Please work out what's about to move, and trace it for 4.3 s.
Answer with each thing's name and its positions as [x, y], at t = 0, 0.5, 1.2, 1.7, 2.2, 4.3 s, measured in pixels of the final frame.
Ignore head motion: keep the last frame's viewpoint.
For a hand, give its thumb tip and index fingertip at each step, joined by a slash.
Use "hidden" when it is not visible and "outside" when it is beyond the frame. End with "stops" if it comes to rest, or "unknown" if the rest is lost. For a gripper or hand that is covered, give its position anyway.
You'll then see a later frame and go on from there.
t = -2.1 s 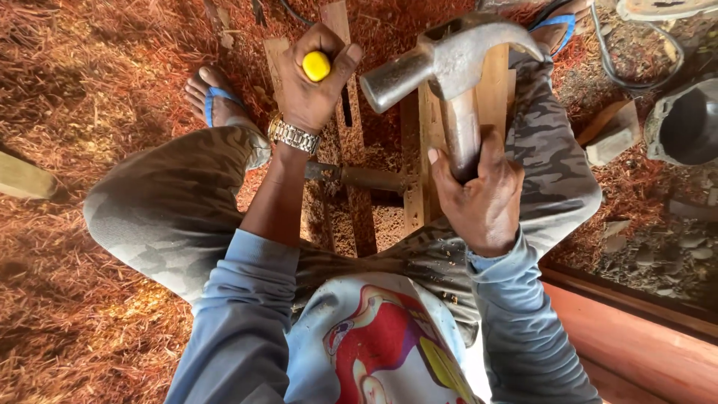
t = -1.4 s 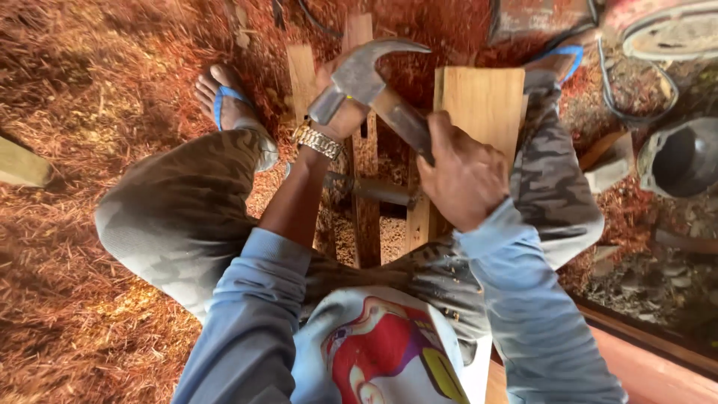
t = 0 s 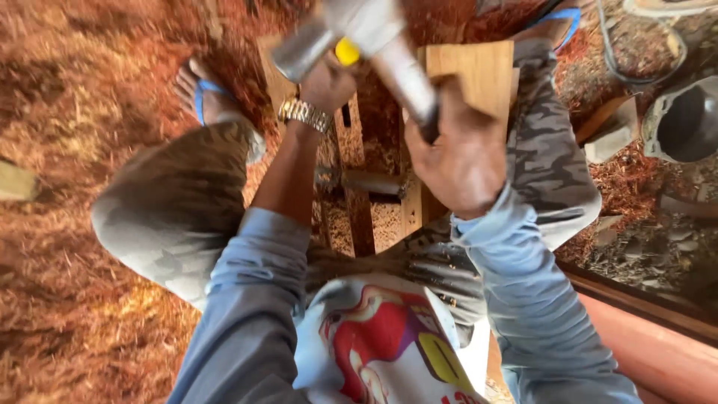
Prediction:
claw hammer: [393, 62] [418, 75] [437, 108] [476, 110] [497, 139] hidden
yellow-handled narrow chisel: [347, 52] [359, 40] [351, 29] [341, 22] [329, 14] [353, 21]
left hand: [363, 56]/[366, 53] [369, 51]/[376, 51] [389, 36]/[375, 22] outside [361, 10]/[348, 12] [385, 14]/outside
right hand: [414, 122]/[438, 96] [419, 124]/[449, 86] [441, 149]/[448, 135] [456, 160]/[484, 156] [466, 176]/[492, 166] unknown

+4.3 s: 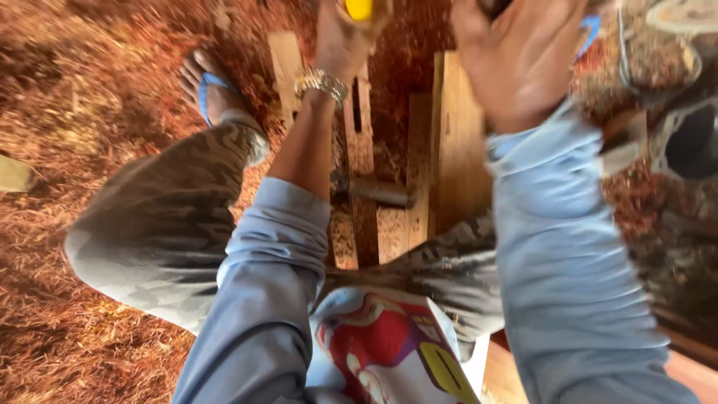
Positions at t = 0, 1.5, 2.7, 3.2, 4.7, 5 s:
claw hammer: hidden hidden hidden [434, 3] [569, 54] [516, 30]
yellow-handled narrow chisel: [358, 9] hidden [356, 4] outside [341, 26] [357, 39]
left hand: [394, 2]/outside [381, 30]/[390, 7] outside [395, 10]/[388, 5] [368, 38]/[362, 28] [392, 33]/[381, 29]

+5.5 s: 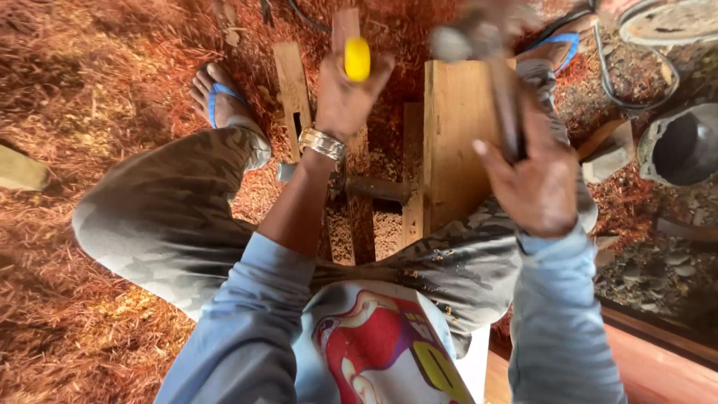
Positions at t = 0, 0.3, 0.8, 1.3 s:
claw hammer: [501, 84] [598, 182] [555, 221] [501, 178]
yellow-handled narrow chisel: [357, 61] [406, 153] hidden hidden
left hand: [390, 73]/[379, 65] [416, 179]/[414, 143] [411, 228]/[418, 215] [507, 263]/[559, 270]
right hand: [485, 144]/[524, 91] [552, 210]/[575, 197] [522, 245]/[541, 247] [485, 210]/[505, 209]

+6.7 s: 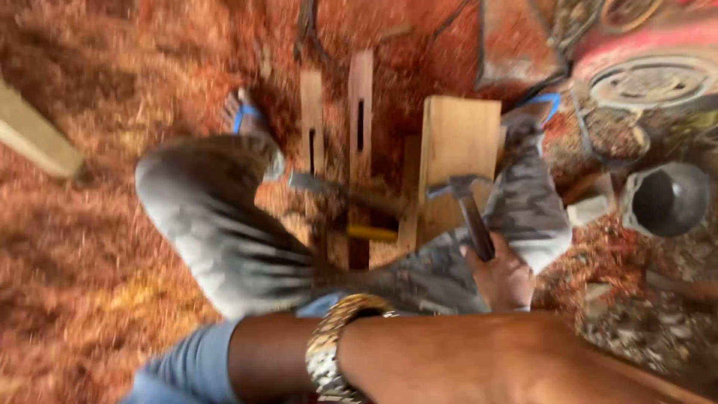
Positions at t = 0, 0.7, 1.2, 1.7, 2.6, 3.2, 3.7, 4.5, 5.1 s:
claw hammer: [469, 211] [488, 227] [495, 234] [499, 230] [483, 228] [490, 238] [482, 239] [478, 234] [480, 239]
wooden-handled wide chisel: [353, 195] [353, 195] [353, 195] [353, 195] [353, 195] [353, 195] [353, 195] [353, 195] [383, 214]
right hand: [470, 253]/[496, 237] [486, 266]/[511, 253] [491, 272]/[516, 260] [494, 266]/[517, 255] [481, 266]/[503, 254] [489, 273]/[511, 261] [482, 275]/[503, 262] [486, 271]/[504, 253] [481, 277]/[504, 260]

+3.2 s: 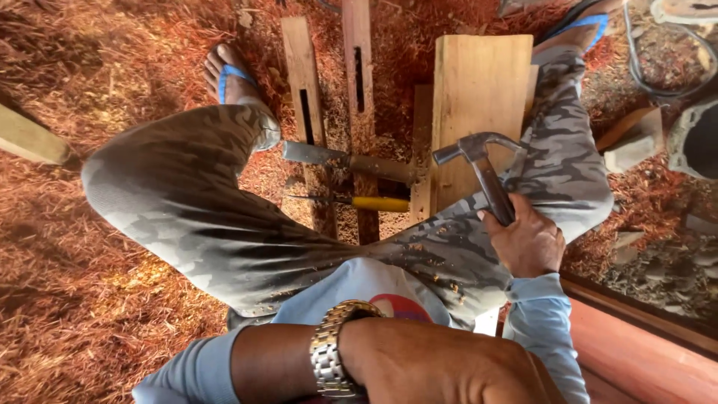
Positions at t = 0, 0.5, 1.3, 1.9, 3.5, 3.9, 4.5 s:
claw hammer: [487, 176] [478, 178] [473, 172] [475, 179] [493, 118] [489, 118] [449, 67]
wooden-handled wide chisel: [355, 163] [355, 163] [355, 163] [366, 157] [404, 19] [400, 29] [395, 45]
left hand: [407, 224]/[414, 219] [384, 198]/[393, 192] [473, 274]/[493, 264] [372, 164]/[383, 147] [420, 55]/outside unknown
right hand: [484, 215]/[509, 200] [476, 218]/[499, 202] [481, 213]/[501, 191] [475, 220]/[501, 201] [466, 172]/[498, 150] [461, 173]/[494, 149] [435, 125]/[467, 86]

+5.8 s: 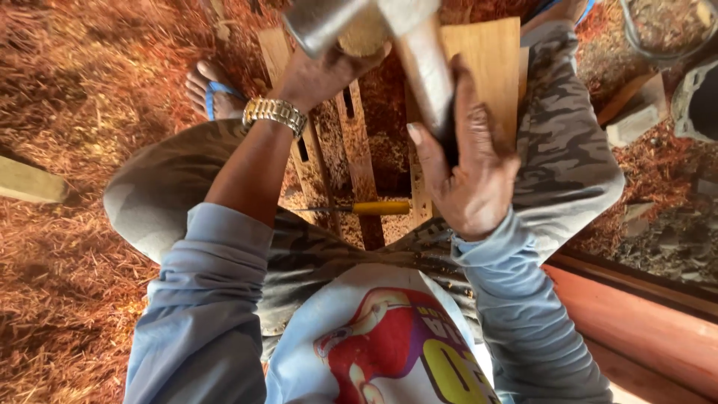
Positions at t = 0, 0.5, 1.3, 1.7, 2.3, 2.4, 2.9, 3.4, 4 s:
claw hammer: [424, 62] [388, 72] [394, 57] [419, 55] [383, 72] [392, 53] [400, 72] [444, 98] [466, 98]
wooden-handled wide chisel: [362, 39] [347, 52] [348, 42] [346, 46] [344, 59] [335, 38] [323, 10] [374, 15] [358, 23]
left hand: [342, 52]/[387, 46] [363, 74]/[378, 38] [357, 65]/[368, 31] [374, 56]/[362, 4] [363, 74]/[364, 45] [364, 61]/[359, 20] [363, 51]/[327, 17] [393, 39]/outside [387, 70]/outside
right hand: [417, 130]/[465, 78] [405, 127]/[440, 71] [404, 120]/[439, 66] [415, 114]/[460, 59] [402, 123]/[426, 71] [402, 128]/[432, 72] [403, 132]/[431, 87] [433, 147]/[464, 115] [446, 147]/[485, 115]

